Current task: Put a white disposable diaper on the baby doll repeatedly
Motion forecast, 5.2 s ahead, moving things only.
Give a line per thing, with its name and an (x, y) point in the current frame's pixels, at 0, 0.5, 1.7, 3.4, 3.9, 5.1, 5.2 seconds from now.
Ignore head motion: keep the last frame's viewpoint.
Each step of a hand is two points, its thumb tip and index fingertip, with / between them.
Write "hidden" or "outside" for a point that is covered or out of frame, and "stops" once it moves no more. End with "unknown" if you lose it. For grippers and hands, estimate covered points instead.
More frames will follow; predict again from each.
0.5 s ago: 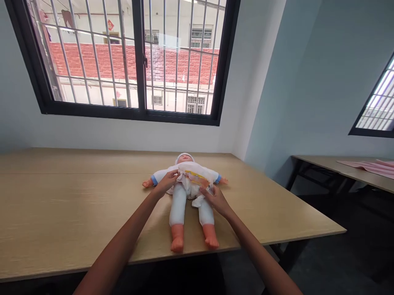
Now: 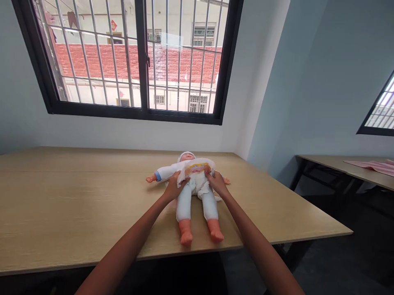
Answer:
white disposable diaper: (196, 175) (191, 172) (192, 179) (185, 177) stops
right hand: (204, 169)/(205, 177) (200, 165)/(200, 172) (203, 172)/(204, 174) (209, 191)/(214, 190) (207, 188)/(210, 189) (208, 187)/(209, 181) (209, 185)/(209, 180)

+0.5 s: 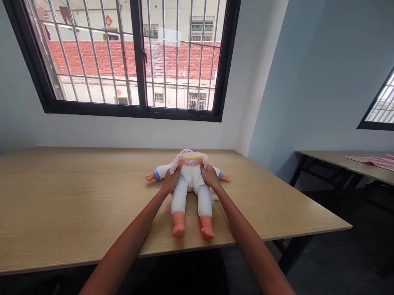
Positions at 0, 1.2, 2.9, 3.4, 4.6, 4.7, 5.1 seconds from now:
white disposable diaper: (191, 170) (191, 177) (184, 175) stops
left hand: (182, 166)/(183, 169) (179, 172)/(180, 176) (211, 178)/(210, 179) (209, 179)/(207, 184) (208, 182)/(208, 182) stops
right hand: (200, 163)/(199, 170) (202, 170)/(203, 172) (209, 189)/(214, 187) (207, 186)/(210, 187) (208, 185)/(209, 179) stops

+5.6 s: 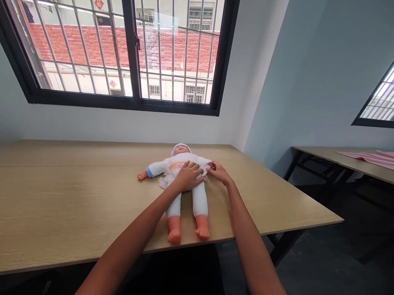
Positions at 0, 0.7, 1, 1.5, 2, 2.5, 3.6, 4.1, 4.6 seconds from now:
left hand: (203, 178)/(203, 176) (207, 177)/(202, 174) (203, 172)/(201, 174) (204, 172)/(202, 170) (212, 178)/(206, 177) (212, 178)/(205, 172) (213, 178)/(207, 179) (214, 181)/(207, 173) (214, 183)/(208, 179)
right hand: (205, 170)/(207, 166) (217, 162)/(220, 158) (207, 183)/(208, 171) (205, 169)/(207, 167) (209, 168)/(212, 168) (209, 164)/(210, 165) (202, 163)/(204, 164) (206, 162)/(207, 164) (203, 162)/(205, 164)

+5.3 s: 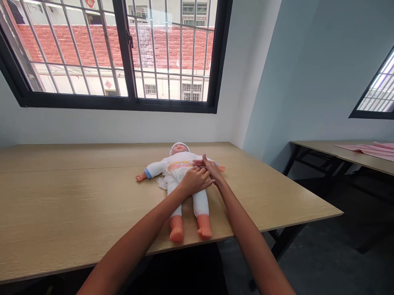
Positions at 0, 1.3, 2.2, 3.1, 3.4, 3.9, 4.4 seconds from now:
left hand: (214, 181)/(208, 178) (210, 175)/(198, 166) (207, 175)/(200, 167) (206, 174)/(202, 170) (205, 174)/(201, 169) (206, 175)/(201, 170) (164, 167)/(165, 167)
right hand: (201, 154)/(194, 162) (202, 160)/(202, 164) (202, 161)/(202, 165) (201, 162)/(201, 165) (202, 162)/(201, 165) (201, 162)/(201, 166) (205, 163)/(204, 167)

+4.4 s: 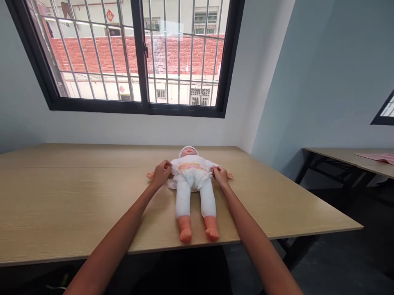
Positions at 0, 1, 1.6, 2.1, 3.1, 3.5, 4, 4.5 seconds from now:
left hand: (173, 168)/(175, 168) (172, 168)/(170, 173) (176, 176)/(173, 179) (167, 174)/(168, 172) (176, 170)/(181, 169) (179, 175)/(182, 169) (186, 173)/(185, 163) (186, 175)/(186, 167)
right hand: (213, 166)/(212, 170) (192, 162)/(194, 164) (177, 169)/(180, 169) (176, 172)/(178, 165) (183, 162)/(183, 166) (185, 162)/(186, 166) (185, 161)/(187, 156) (190, 162)/(190, 160)

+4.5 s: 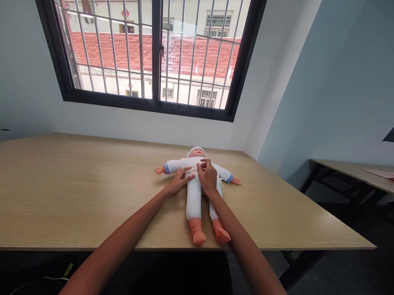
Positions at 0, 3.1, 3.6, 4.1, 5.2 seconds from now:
left hand: (195, 176)/(195, 168) (154, 181)/(154, 176) (157, 178)/(161, 172) (160, 175)/(160, 166) (150, 169)/(152, 167)
right hand: (199, 164)/(200, 161) (222, 181)/(223, 178) (216, 177)/(217, 172) (216, 172)/(216, 168) (227, 178)/(227, 171)

